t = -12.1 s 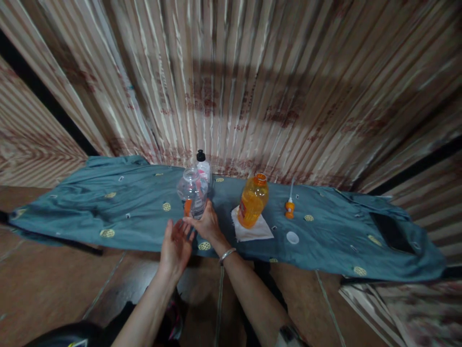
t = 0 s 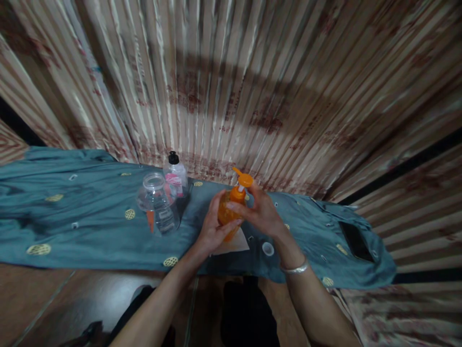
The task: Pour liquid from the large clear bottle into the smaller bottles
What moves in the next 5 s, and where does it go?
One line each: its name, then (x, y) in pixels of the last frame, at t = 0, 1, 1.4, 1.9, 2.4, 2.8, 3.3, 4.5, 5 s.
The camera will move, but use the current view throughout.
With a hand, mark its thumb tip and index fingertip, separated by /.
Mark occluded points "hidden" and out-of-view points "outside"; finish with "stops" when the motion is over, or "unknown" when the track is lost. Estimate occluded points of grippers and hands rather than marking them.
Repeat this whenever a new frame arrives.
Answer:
white paper tissue: (235, 241) (235, 241) (235, 241) (235, 241) (235, 241) (235, 241) (235, 241) (250, 190) (256, 207)
left hand: (238, 219)/(225, 192) (238, 220)/(224, 193) (238, 221)/(224, 192) (239, 221)/(224, 192) (237, 221)/(223, 193) (241, 231)/(217, 193) (237, 228)/(222, 198) (238, 228)/(220, 202) (238, 232)/(224, 201)
right hand: (226, 200)/(231, 187) (224, 199)/(234, 191) (227, 197)/(234, 194) (228, 199)/(229, 196) (228, 198)/(233, 192) (230, 202)/(236, 188) (267, 244)/(269, 233) (236, 199)/(239, 189) (270, 202)/(237, 196)

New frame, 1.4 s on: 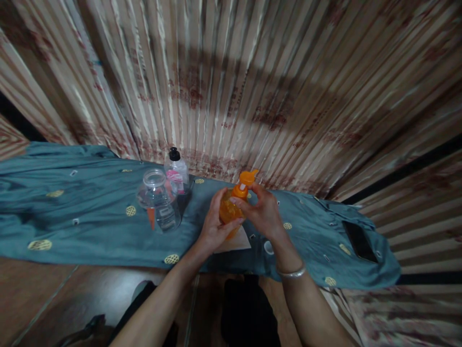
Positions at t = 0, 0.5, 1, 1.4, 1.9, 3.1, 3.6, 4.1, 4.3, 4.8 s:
white paper tissue: (236, 239) (236, 239) (236, 239) (236, 239) (236, 239) (253, 188) (259, 205) (248, 223) (251, 207) (251, 209)
left hand: (240, 219)/(226, 190) (241, 219)/(226, 190) (239, 219)/(224, 190) (242, 230)/(219, 190) (238, 226)/(223, 196) (240, 227)/(221, 200) (239, 231)/(225, 199) (238, 230)/(222, 200) (238, 227)/(220, 199) (231, 222)/(220, 201)
right hand: (229, 195)/(236, 191) (230, 197)/(231, 193) (230, 196)/(235, 189) (232, 200)/(238, 186) (269, 243)/(270, 232) (238, 197)/(241, 186) (274, 200)/(239, 194) (252, 203)/(233, 204) (249, 212)/(243, 198) (252, 210)/(246, 195)

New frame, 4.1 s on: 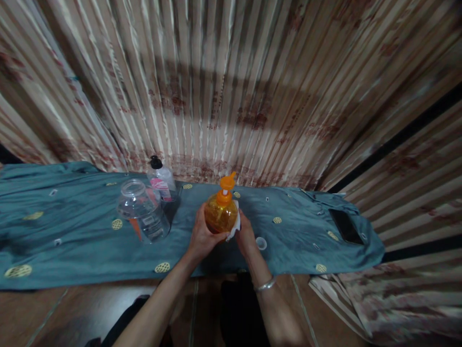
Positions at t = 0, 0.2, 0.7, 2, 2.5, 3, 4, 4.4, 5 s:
orange soap bottle: (220, 213) (218, 211) (221, 209) (222, 205) (228, 206) (223, 205) (209, 209) (204, 206) (222, 203)
orange pump dispenser top: (226, 188) (226, 186) (229, 185) (227, 176) (236, 179) (230, 178) (208, 171) (204, 172) (229, 170)
white paper tissue: (235, 223) (234, 206) (236, 209) (236, 198) (240, 206) (230, 221) (222, 236) (211, 245) (222, 241)
left hand: (228, 231)/(211, 203) (229, 228)/(208, 202) (221, 223)/(209, 204) (222, 235)/(214, 207) (225, 229)/(216, 208) (230, 222)/(210, 202) (218, 217)/(200, 205) (213, 213)/(196, 203) (229, 212)/(212, 199)
right hand: (238, 202)/(221, 206) (234, 212)/(229, 198) (238, 210)/(233, 196) (223, 206)/(237, 190) (241, 208)/(233, 198) (232, 207)/(220, 209) (217, 215)/(204, 221) (211, 235)/(211, 240) (209, 229)/(232, 201)

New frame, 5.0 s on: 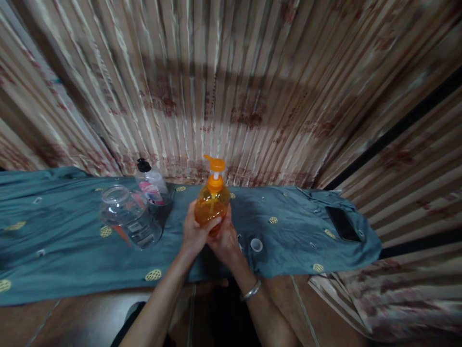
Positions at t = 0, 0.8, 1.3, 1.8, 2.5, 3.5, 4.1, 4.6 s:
orange soap bottle: (212, 206) (252, 186) (254, 190) (255, 191) (252, 193) stops
orange pump dispenser top: (216, 173) (265, 160) (269, 163) (271, 165) (267, 166) stops
white paper tissue: (215, 245) (230, 239) (230, 239) (229, 238) (212, 226) (201, 243) stops
left hand: (220, 215)/(204, 202) (248, 200)/(243, 191) (236, 225)/(227, 208) (234, 230)/(225, 211) (185, 245)/(181, 227) (136, 243)/(108, 224) (153, 238)/(129, 218) (146, 240)/(127, 229)
right hand: (201, 233)/(224, 203) (240, 200)/(254, 192) (242, 202)/(259, 194) (243, 204)/(270, 192) (227, 224)/(225, 220) (189, 242)/(193, 224) (159, 210)/(167, 200) (147, 189)/(157, 174)

